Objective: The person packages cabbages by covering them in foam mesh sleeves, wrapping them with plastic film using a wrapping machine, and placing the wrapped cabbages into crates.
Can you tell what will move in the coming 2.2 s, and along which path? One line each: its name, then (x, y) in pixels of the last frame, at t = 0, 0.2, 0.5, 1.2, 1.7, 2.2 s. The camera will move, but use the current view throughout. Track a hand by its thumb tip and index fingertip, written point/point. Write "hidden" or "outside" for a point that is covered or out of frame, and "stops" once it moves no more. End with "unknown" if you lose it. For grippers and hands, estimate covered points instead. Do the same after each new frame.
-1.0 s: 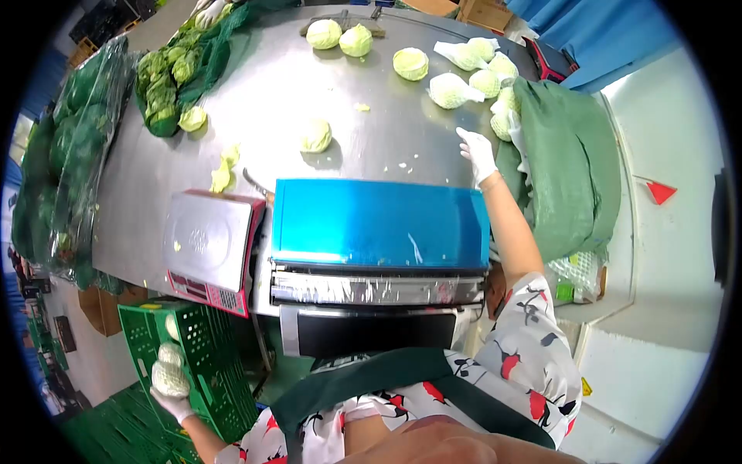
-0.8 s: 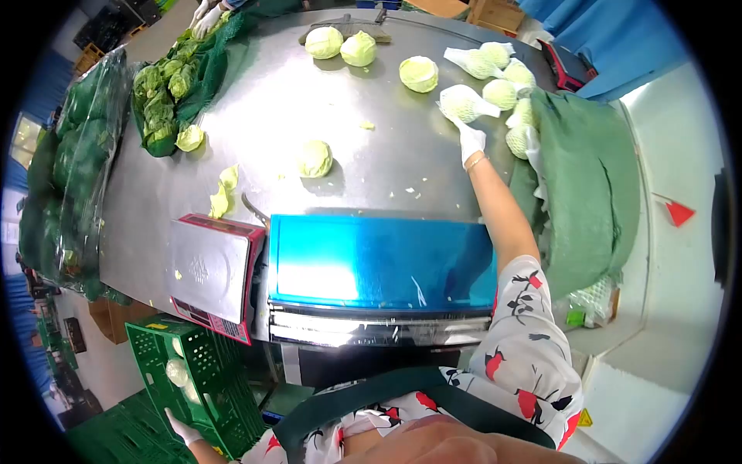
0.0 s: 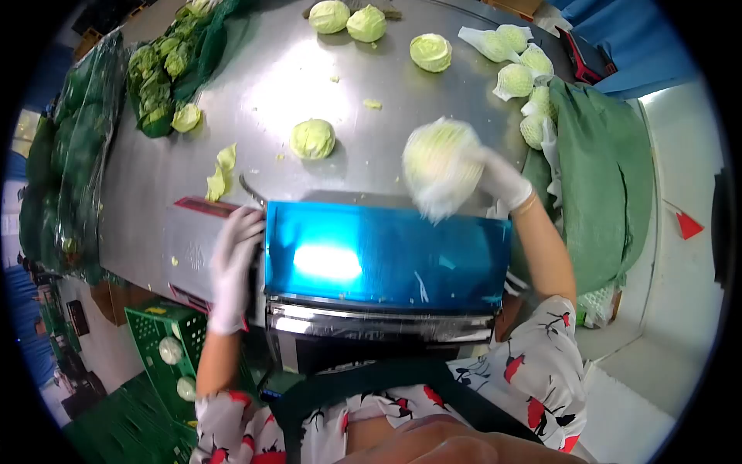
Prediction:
cabbage in white foam mesh sleeve: (442, 164) (389, 268) (381, 314) (381, 314) (396, 283) (370, 389)
clear plastic film sheet: (377, 327) (377, 327) (377, 327) (359, 395) (393, 284) (371, 376)
left hand: (249, 238)/(247, 208) (368, 292)/(349, 227) (323, 327)/(292, 289) (295, 417)/(305, 421) (385, 319)/(380, 237) (355, 386)/(362, 375)
right hand: (464, 152)/(443, 143) (399, 278)/(402, 223) (425, 318)/(470, 289) (434, 428)/(432, 421) (401, 312)/(425, 246) (386, 391)/(380, 372)

